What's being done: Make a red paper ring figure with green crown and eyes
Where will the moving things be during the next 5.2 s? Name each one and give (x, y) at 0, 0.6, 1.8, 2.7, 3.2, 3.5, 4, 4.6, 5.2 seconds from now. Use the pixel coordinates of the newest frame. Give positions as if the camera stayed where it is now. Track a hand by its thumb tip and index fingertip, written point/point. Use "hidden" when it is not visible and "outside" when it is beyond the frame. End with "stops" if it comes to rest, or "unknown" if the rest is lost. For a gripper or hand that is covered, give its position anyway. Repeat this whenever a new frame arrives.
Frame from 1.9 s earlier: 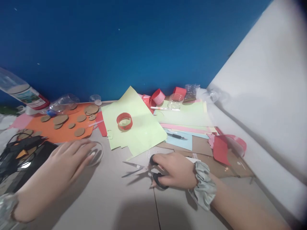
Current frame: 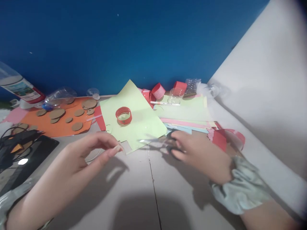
black-handled scissors: (162, 142) (183, 116) (178, 116) stops
small white piece of tape: (120, 149) (138, 152) (143, 149) (138, 147) stops
left hand: (117, 149)/(117, 149) (137, 153)/(138, 155) (137, 162)/(143, 164) (132, 167)/(137, 152) stops
right hand: (175, 146)/(175, 145) (185, 114)/(184, 112) (144, 146)/(147, 150) (140, 142)/(140, 144) (141, 144)/(141, 146) (141, 144)/(141, 147) (139, 144)/(138, 139) (139, 143)/(139, 142) (140, 143)/(138, 145)

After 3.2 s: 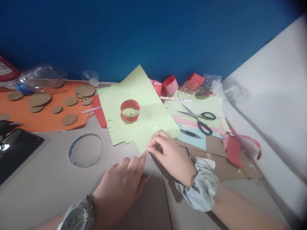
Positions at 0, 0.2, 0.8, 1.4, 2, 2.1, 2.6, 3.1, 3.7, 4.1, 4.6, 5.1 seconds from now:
left hand: (140, 174)/(145, 155) (140, 174)/(145, 156) (140, 174)/(145, 156) (139, 173)/(144, 156) (140, 173)/(145, 154) (140, 174)/(145, 155) (145, 166)/(144, 173) (144, 165)/(147, 173) (144, 169)/(143, 178) (145, 166)/(140, 179) (143, 165)/(143, 175) (138, 174)/(137, 179)
right hand: (150, 146)/(151, 150) (149, 146)/(151, 150) (148, 146)/(148, 141) (148, 145)/(149, 145) (149, 146)/(147, 148) (148, 147)/(148, 149) (145, 162)/(151, 165) (146, 156)/(151, 163) (147, 155)/(152, 164) (147, 155)/(151, 164) (152, 166)/(158, 177) (148, 167)/(156, 176)

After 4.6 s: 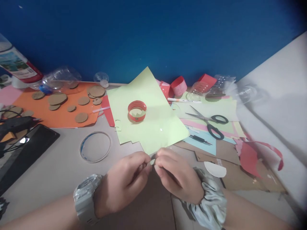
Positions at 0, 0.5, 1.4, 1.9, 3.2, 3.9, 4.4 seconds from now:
small dark paper eye: (153, 162) (151, 167) (151, 163) (159, 145) (151, 157) (158, 142) (159, 141)
left hand: (148, 165)/(148, 174) (143, 173)/(143, 178) (145, 170)/(144, 179) (148, 155)/(143, 169) (148, 157)/(144, 174) (145, 161)/(143, 171) (147, 123)/(133, 98)
right hand: (157, 166)/(164, 177) (154, 167)/(161, 176) (155, 162)/(163, 173) (159, 148)/(158, 147) (157, 159)/(153, 160) (159, 139)/(161, 143) (162, 138)/(162, 144)

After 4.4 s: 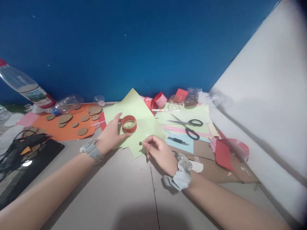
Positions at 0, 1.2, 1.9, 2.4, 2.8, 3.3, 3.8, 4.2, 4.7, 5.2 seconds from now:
red paper ring with green crown: (129, 125) (131, 151) stops
small dark paper eye: (141, 143) (138, 150) (138, 150) (137, 151) stops
left hand: (134, 131)/(123, 112) (137, 154)/(133, 144) (138, 156)/(133, 144) (139, 155)/(133, 144) (139, 155)/(133, 144) (138, 155)/(134, 144) (138, 155)/(130, 138) stops
right hand: (141, 141)/(145, 146) (139, 147)/(143, 152) (139, 146)/(143, 152) (138, 147)/(142, 152) (139, 147)/(142, 153) stops

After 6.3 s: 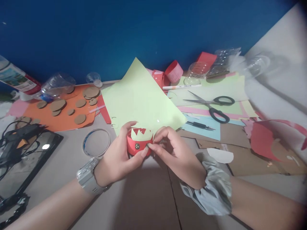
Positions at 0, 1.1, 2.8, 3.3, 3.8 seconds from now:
red paper ring with green crown: (140, 142) (145, 149) (131, 134) (132, 137) (142, 154)
black pen: (200, 125) (200, 125) hidden (200, 130) outside
small dark paper eye: (147, 145) (155, 153) (136, 126) (138, 127) (150, 146)
left hand: (149, 148)/(138, 123) (152, 157)/(147, 140) (139, 143)/(133, 134) (142, 148)/(131, 136) (152, 179)/(145, 161)
right hand: (150, 142)/(154, 143) (150, 141)/(158, 143) (188, 113)/(187, 113) (198, 129)/(201, 133) (205, 115)/(211, 134)

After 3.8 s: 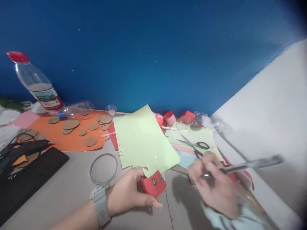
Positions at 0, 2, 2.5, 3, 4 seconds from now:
red paper ring with green crown: (153, 183) hidden hidden (150, 189) (154, 180)
black pen: (240, 167) (189, 177) (187, 174) (185, 173) (186, 175)
small dark paper eye: (160, 177) hidden hidden (159, 187) (161, 178)
right hand: (199, 158)/(202, 171) (164, 171)/(172, 185) (167, 168)/(173, 185) (162, 170)/(175, 180) (160, 175)/(173, 181)

